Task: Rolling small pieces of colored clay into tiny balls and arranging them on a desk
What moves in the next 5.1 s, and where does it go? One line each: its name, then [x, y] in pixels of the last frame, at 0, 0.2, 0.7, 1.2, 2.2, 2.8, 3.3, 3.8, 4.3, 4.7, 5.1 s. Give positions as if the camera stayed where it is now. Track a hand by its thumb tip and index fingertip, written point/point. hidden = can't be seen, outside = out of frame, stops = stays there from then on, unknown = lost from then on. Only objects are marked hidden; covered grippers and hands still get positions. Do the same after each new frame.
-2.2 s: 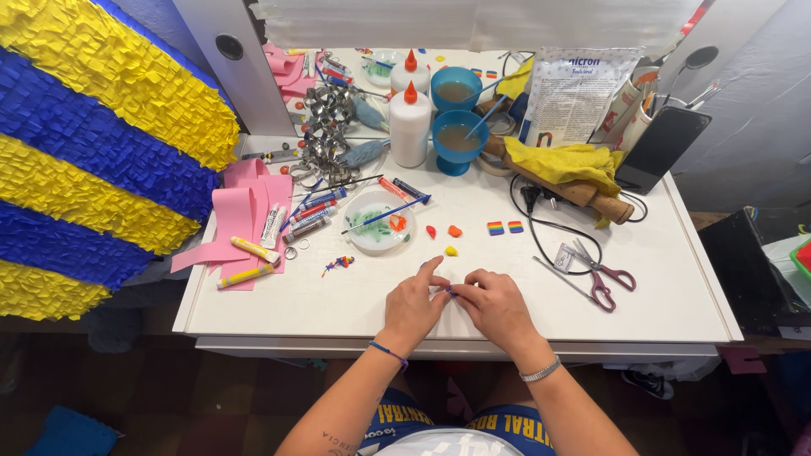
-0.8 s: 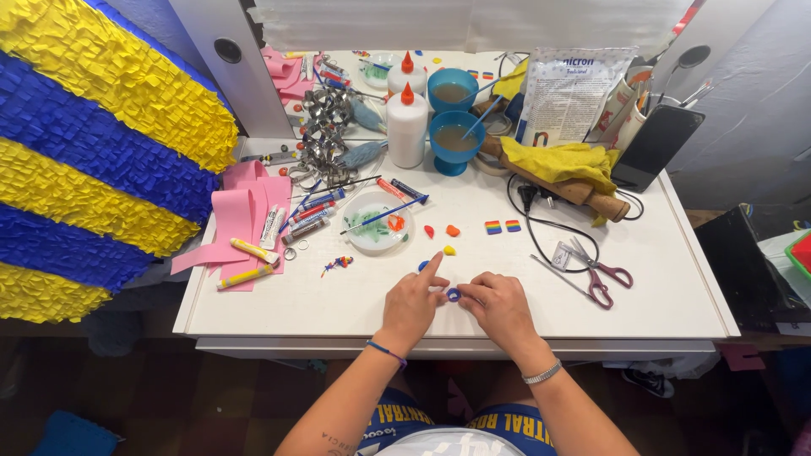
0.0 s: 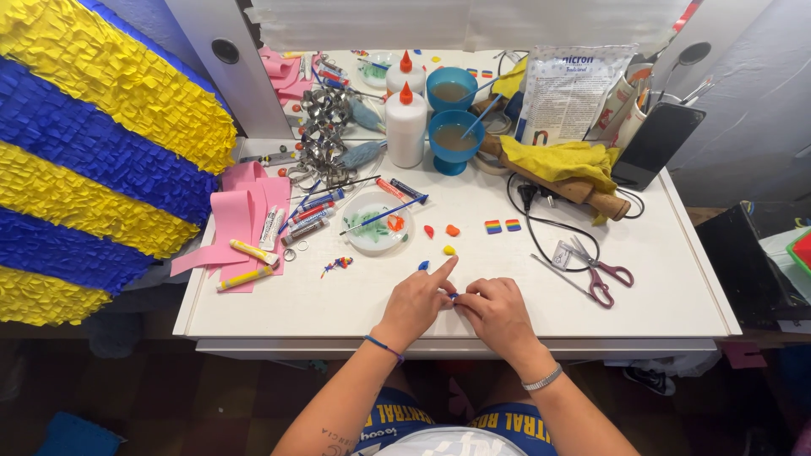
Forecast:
left hand: [449, 300]/[457, 260] [448, 300]/[453, 259] [451, 304]/[451, 262] [454, 307]/[457, 277] [451, 316]/[449, 274] [452, 309]/[452, 267] [452, 306]/[447, 260] [452, 298]/[440, 256] [450, 292]/[431, 253] [453, 292]/[439, 259] [450, 290]/[443, 266]

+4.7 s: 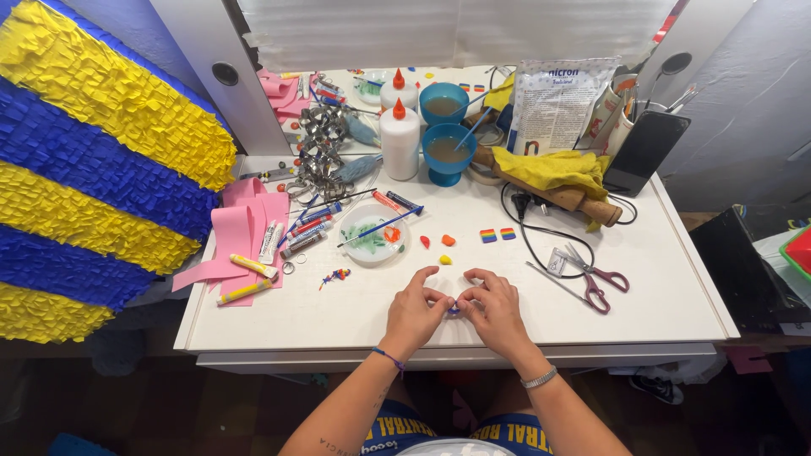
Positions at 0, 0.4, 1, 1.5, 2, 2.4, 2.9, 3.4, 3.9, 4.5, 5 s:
left hand: [449, 301]/[434, 268] [446, 298]/[439, 275] [451, 296]/[451, 288] [452, 298]/[453, 298] [444, 303]/[445, 303] [440, 309]/[445, 302] [443, 316]/[442, 307] stops

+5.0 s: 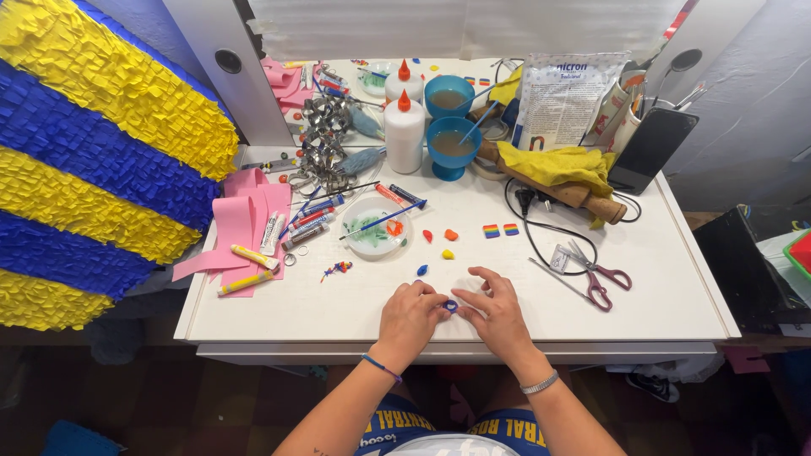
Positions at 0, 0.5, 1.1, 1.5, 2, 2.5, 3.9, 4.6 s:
left hand: [447, 312]/[444, 300] [447, 312]/[441, 303] [445, 311]/[442, 302] [448, 310]/[443, 301] [446, 312]/[444, 306] [449, 309]/[445, 300] [427, 244]/[419, 246] [456, 269]/[465, 272]
right hand: [457, 307]/[454, 292] [456, 309]/[454, 298] [447, 313]/[449, 305] [461, 299]/[461, 293] [450, 300]/[452, 298] [458, 304]/[456, 299] [460, 293]/[459, 282] [465, 276]/[463, 271]

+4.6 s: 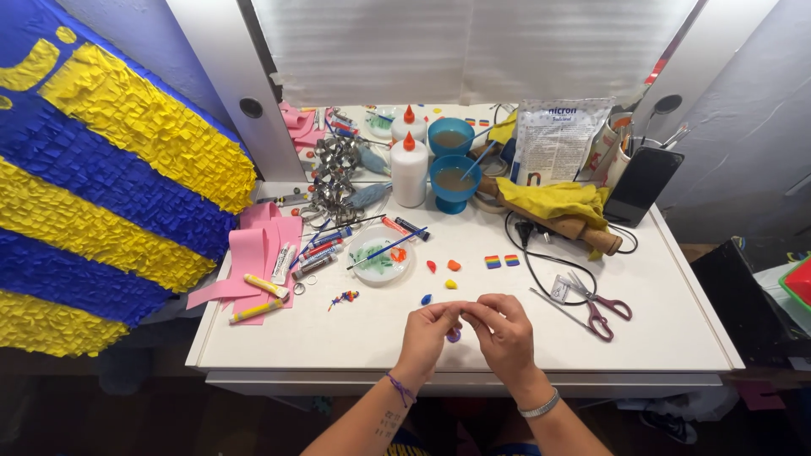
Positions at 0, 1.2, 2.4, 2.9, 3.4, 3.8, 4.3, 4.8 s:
left hand: [460, 303]/[469, 306] [388, 283]/[441, 249] [396, 289]/[439, 251] [410, 292]/[427, 249] [406, 272]/[436, 241] [408, 288]/[428, 259] [399, 276]/[422, 242] [424, 304]/[442, 260]
right hand: [469, 310]/[467, 305] [481, 351]/[434, 289] [501, 318]/[454, 246] [517, 328]/[462, 249] [511, 251]/[462, 200] [507, 304]/[459, 228] [514, 320]/[451, 237] [524, 319]/[483, 228]

